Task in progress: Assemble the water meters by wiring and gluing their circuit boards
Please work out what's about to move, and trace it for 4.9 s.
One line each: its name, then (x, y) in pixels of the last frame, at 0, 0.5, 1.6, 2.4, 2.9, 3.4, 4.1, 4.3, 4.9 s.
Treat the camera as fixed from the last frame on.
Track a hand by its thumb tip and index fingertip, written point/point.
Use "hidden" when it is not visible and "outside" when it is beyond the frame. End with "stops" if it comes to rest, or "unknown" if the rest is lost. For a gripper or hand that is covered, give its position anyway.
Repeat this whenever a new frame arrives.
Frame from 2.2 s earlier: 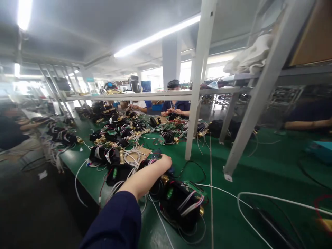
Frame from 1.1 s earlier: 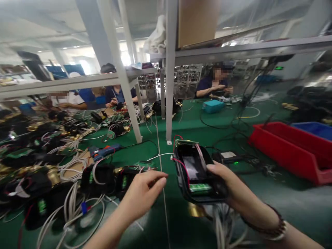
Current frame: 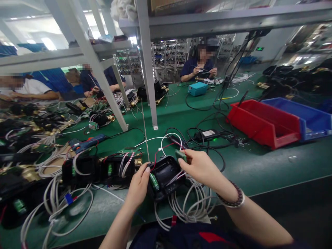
water meter with black housing and brass pipe: (166, 178) (163, 176) (174, 169) (210, 178) (233, 165) (215, 197) (188, 207) (178, 201) (166, 187)
green circuit board: (181, 156) (177, 160) (158, 141) (165, 159) (169, 167) (163, 153) (164, 151) (168, 157) (164, 158)
left hand: (149, 168)/(153, 164) (148, 166)/(152, 165) (169, 172)/(171, 168) (181, 200)/(187, 193) (169, 169)/(174, 169) (158, 154)/(166, 154) (158, 151)/(167, 149) (163, 156)/(171, 157) (152, 165)/(162, 158)
right hand: (179, 159)/(177, 159) (186, 169)/(180, 163) (182, 136)/(174, 135) (213, 164)/(203, 160) (230, 168)/(225, 151) (219, 198)/(209, 198) (196, 224)/(185, 219) (181, 209)/(177, 207) (172, 189)/(169, 185)

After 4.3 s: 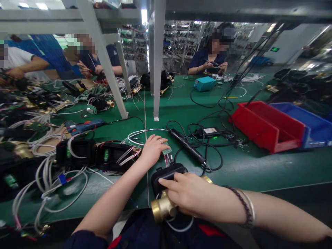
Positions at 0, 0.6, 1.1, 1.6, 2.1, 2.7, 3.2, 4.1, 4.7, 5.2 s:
water meter with black housing and brass pipe: (172, 192) (162, 178) (169, 179) stops
left hand: (161, 147)/(169, 149) (149, 156)/(160, 149) (164, 200)/(156, 171) (164, 197)/(159, 175) (165, 198)/(159, 174) (165, 197)/(159, 175) (163, 197)/(159, 174) (164, 194)/(153, 168) (165, 196)/(154, 168) (165, 198)/(155, 168)
right hand: (175, 200)/(171, 197) (169, 180)/(165, 176) (171, 190)/(171, 205) (165, 195)/(168, 209) (167, 190)/(167, 202) (169, 193)/(172, 209) (169, 198)/(170, 213) (172, 199)/(168, 193) (171, 195)/(162, 193) (176, 204)/(169, 203)

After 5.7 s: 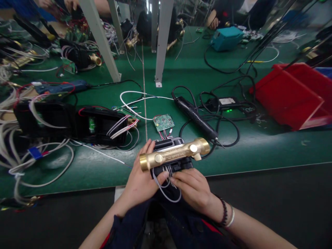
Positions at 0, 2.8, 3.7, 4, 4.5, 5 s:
water meter with black housing and brass pipe: (173, 156) (162, 153) (173, 156) (170, 156) (166, 155) (162, 154)
small black plastic clamp: hidden (261, 126) (172, 166) (171, 163) hidden hidden
left hand: (167, 171)/(154, 142) (161, 159)/(154, 137) (167, 171)/(150, 160) (166, 169)/(166, 168) unknown
right hand: (178, 183)/(170, 182) (259, 132)/(254, 128) (183, 174)/(173, 166) (181, 169)/(174, 168) (265, 120)/(262, 120) (270, 119)/(265, 121)

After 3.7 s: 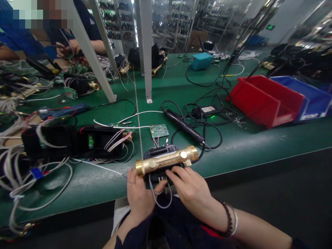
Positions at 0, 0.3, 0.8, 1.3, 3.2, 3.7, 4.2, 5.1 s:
water meter with black housing and brass pipe: (166, 163) (164, 163) (160, 163) (157, 163) (167, 162) (168, 162) (168, 163) (161, 163)
black electric screwdriver: (184, 127) (184, 127) (184, 127) (184, 127) hidden (219, 168) (194, 161) (189, 126)
left hand: (162, 179)/(146, 170) (160, 176)/(160, 175) unknown
right hand: (175, 177)/(167, 172) (173, 173)/(168, 174) (243, 123)/(241, 123) (246, 122)/(243, 124) unknown

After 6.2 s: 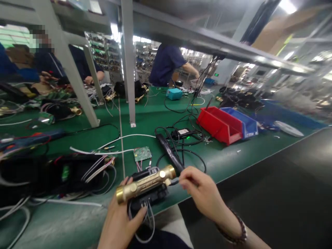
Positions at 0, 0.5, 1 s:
small black plastic clamp: (175, 182) (139, 205) (138, 204)
right hand: (180, 174)/(180, 179) (145, 207)/(143, 206) (153, 208)/(143, 200)

